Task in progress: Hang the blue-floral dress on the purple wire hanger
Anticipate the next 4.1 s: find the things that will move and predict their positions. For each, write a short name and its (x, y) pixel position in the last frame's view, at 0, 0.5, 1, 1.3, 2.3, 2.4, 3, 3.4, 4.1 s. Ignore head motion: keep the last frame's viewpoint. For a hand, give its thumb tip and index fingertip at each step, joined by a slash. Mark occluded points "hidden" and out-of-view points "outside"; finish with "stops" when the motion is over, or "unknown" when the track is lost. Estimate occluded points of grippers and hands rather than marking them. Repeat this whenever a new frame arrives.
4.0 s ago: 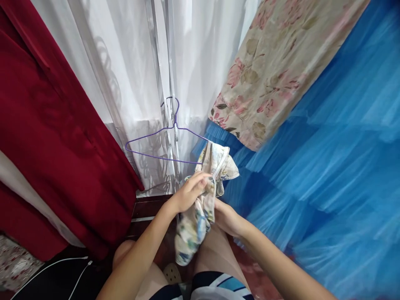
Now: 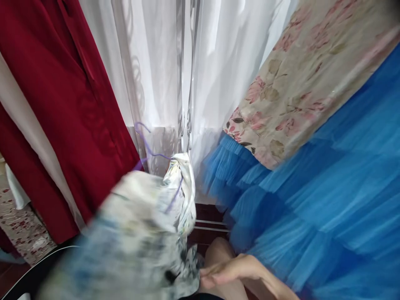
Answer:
blue-floral white dress: hidden hidden (171, 195) (175, 192) (175, 188) (175, 188) (177, 190) (179, 181) (190, 231)

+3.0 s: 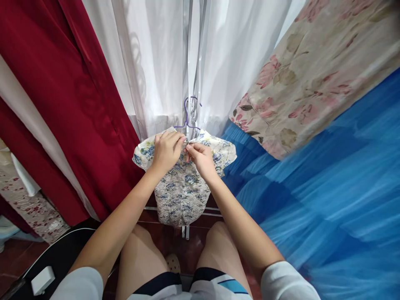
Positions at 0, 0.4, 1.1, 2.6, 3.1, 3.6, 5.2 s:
blue-floral white dress: (183, 179) (184, 170) (196, 217) (184, 162) (187, 173) (188, 168) (191, 183)
purple wire hanger: (188, 127) (188, 127) (188, 127) (188, 127) (188, 127) (174, 125) (221, 119)
left hand: (185, 137)/(185, 140) (131, 137)/(135, 140) (207, 178)/(208, 183) (140, 128)/(140, 130) (144, 129)/(144, 141) (149, 135)/(151, 135) (147, 172)/(168, 166)
right hand: (186, 146)/(184, 153) (187, 169)/(185, 176) (200, 211)/(198, 208) (207, 137)/(204, 140) (228, 142)/(222, 150) (224, 123)/(225, 131) (255, 143)/(253, 148)

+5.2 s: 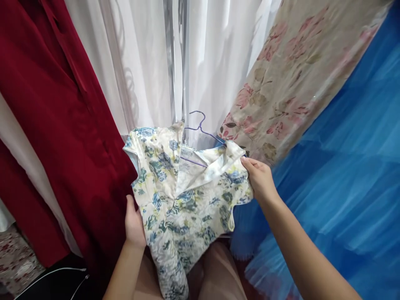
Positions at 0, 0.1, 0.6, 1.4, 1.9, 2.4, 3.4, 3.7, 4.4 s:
blue-floral white dress: (181, 204) (176, 204) (181, 212) (187, 211) (187, 197) (179, 197) (188, 186) (199, 194) (224, 215)
purple wire hanger: (198, 143) (191, 143) (181, 161) (183, 155) stops
left hand: (135, 194)/(158, 187) (131, 204)/(148, 196) (161, 231)/(158, 222) (154, 242)/(141, 232) (187, 242)/(188, 253) (183, 254)/(189, 256) (134, 153)/(138, 156) (153, 180)/(153, 185) (208, 205)/(210, 210)
right hand: (238, 160)/(237, 164) (233, 154)/(231, 159) (234, 177)/(241, 164) (199, 234)/(198, 248) (196, 212)/(196, 224) (194, 153)/(199, 163) (198, 187)/(202, 196) (211, 198)/(212, 206) (207, 230)/(209, 214)

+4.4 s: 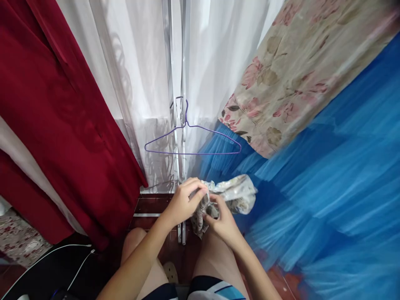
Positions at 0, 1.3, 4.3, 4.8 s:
blue-floral white dress: (222, 198) (173, 197) hidden hidden
left hand: (207, 190)/(209, 195) (133, 162)/(138, 160) unknown
right hand: (204, 212)/(206, 198) (204, 191)/(199, 186) (245, 257)/(215, 226) (212, 254)/(197, 240)

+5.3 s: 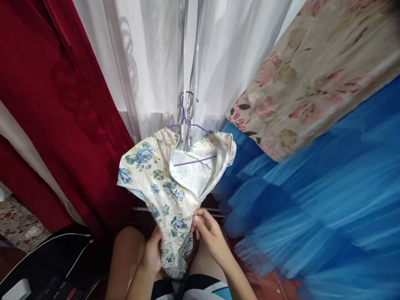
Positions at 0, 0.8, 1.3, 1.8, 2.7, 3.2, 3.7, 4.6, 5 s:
blue-floral white dress: (174, 192) (179, 183) (177, 183) (181, 190) (191, 189) (191, 246) (214, 230) (182, 180) (182, 175)
left hand: (172, 218)/(174, 213) (188, 227)/(189, 233) (178, 236)/(184, 234) (182, 151)/(186, 151) (155, 174)/(155, 179) (203, 203)/(204, 204) (194, 233)/(196, 233) (131, 157)/(134, 159) (145, 126)/(144, 120)
right hand: (196, 218)/(193, 218) (186, 217)/(194, 229) (190, 141)/(190, 149) (187, 153)/(191, 161) (193, 193)/(201, 202) (191, 219)/(184, 215) (225, 195)/(224, 198) (206, 143)/(200, 136) (210, 141)/(205, 144)

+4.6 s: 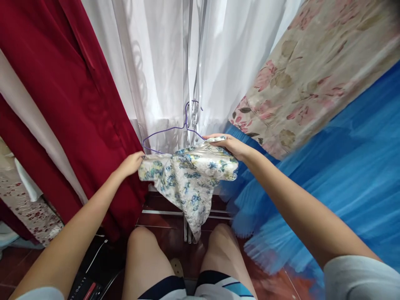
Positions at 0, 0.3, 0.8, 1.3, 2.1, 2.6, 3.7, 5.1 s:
blue-floral white dress: (191, 179) (190, 175) (191, 186) (172, 201) (187, 192) (185, 185) (191, 188) (196, 184)
purple wire hanger: (181, 137) (181, 137) (181, 137) (135, 144) (209, 151) (197, 143) stops
left hand: (144, 160)/(146, 161) (155, 132)/(154, 126) (161, 136)/(160, 137) (136, 138)/(145, 153) unknown
right hand: (211, 145)/(205, 139) (214, 143)/(209, 146) (234, 144)/(233, 150) (195, 202)/(180, 187) (230, 176)/(237, 152) (231, 164)/(228, 135) (201, 215)/(207, 229) (204, 148)/(202, 154)

